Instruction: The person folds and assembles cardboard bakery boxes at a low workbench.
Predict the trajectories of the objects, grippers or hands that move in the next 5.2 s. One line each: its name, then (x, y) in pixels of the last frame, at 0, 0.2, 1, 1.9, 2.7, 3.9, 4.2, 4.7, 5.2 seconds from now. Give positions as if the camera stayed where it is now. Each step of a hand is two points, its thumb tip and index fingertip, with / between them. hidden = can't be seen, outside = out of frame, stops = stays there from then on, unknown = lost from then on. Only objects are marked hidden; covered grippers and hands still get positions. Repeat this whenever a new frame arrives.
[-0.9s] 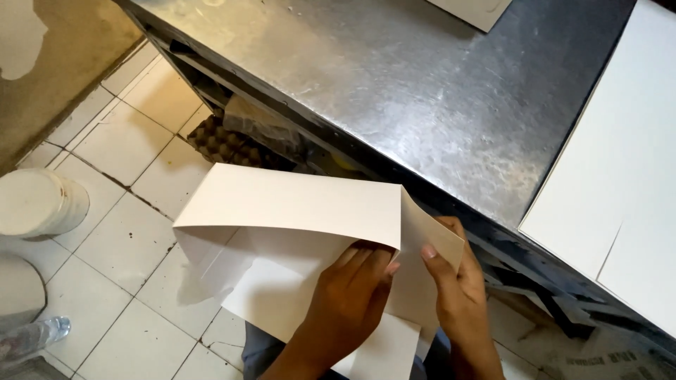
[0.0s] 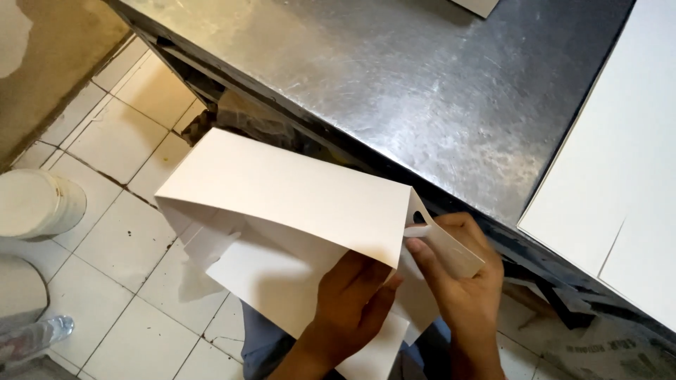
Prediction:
white cardboard bakery box: (306, 243) (302, 234) (294, 255) (286, 250) (303, 232) (308, 232) (302, 245) (383, 171) (354, 139)
left hand: (395, 279)/(396, 256) (397, 287)/(394, 261) (409, 312)/(408, 280) (398, 290)/(398, 260) (393, 273)/(394, 242) (411, 287)/(412, 254) (370, 262)/(374, 228) (415, 372)/(425, 325) (413, 289)/(405, 292)
right hand: (415, 239)/(422, 235) (408, 242)/(410, 237) (416, 244)/(418, 241) (409, 273)/(403, 246) (421, 263)/(421, 267) (406, 261)/(427, 261) (361, 330)/(396, 216) (483, 289)/(432, 255) (469, 251)/(480, 208)

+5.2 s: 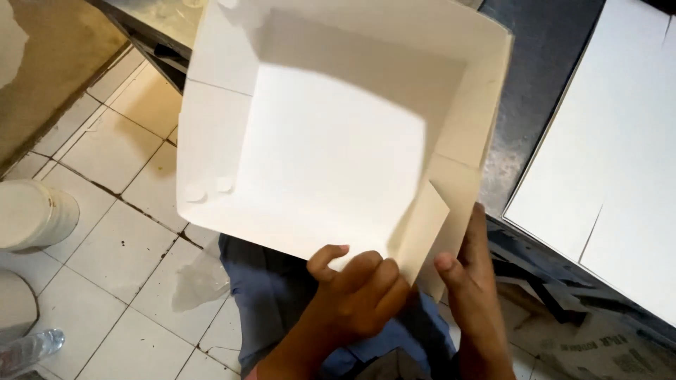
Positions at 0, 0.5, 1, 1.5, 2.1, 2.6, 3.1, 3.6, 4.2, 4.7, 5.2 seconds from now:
white cardboard bakery box: (343, 142) (363, 123) (383, 107) (355, 114) (362, 99) (361, 103) (356, 113) (369, 104) (358, 102) stops
left hand: (402, 283)/(395, 287) (389, 280)/(398, 260) (383, 263)/(396, 228) (414, 273)/(430, 245) (403, 260)/(419, 224) (403, 266)/(418, 231) (413, 272)/(430, 244) (402, 264)/(420, 231) (403, 261)/(410, 227) (413, 269)/(413, 235) (404, 269)/(410, 236)
right hand: (456, 246)/(467, 207) (432, 271)/(436, 250) (443, 250)/(444, 235) (444, 237)/(455, 237) (441, 234)/(462, 213) (438, 251)/(477, 225) (443, 254)/(462, 233) (443, 267)/(457, 235) (433, 259)/(425, 254) (430, 264)/(423, 264) (425, 273)/(420, 276)

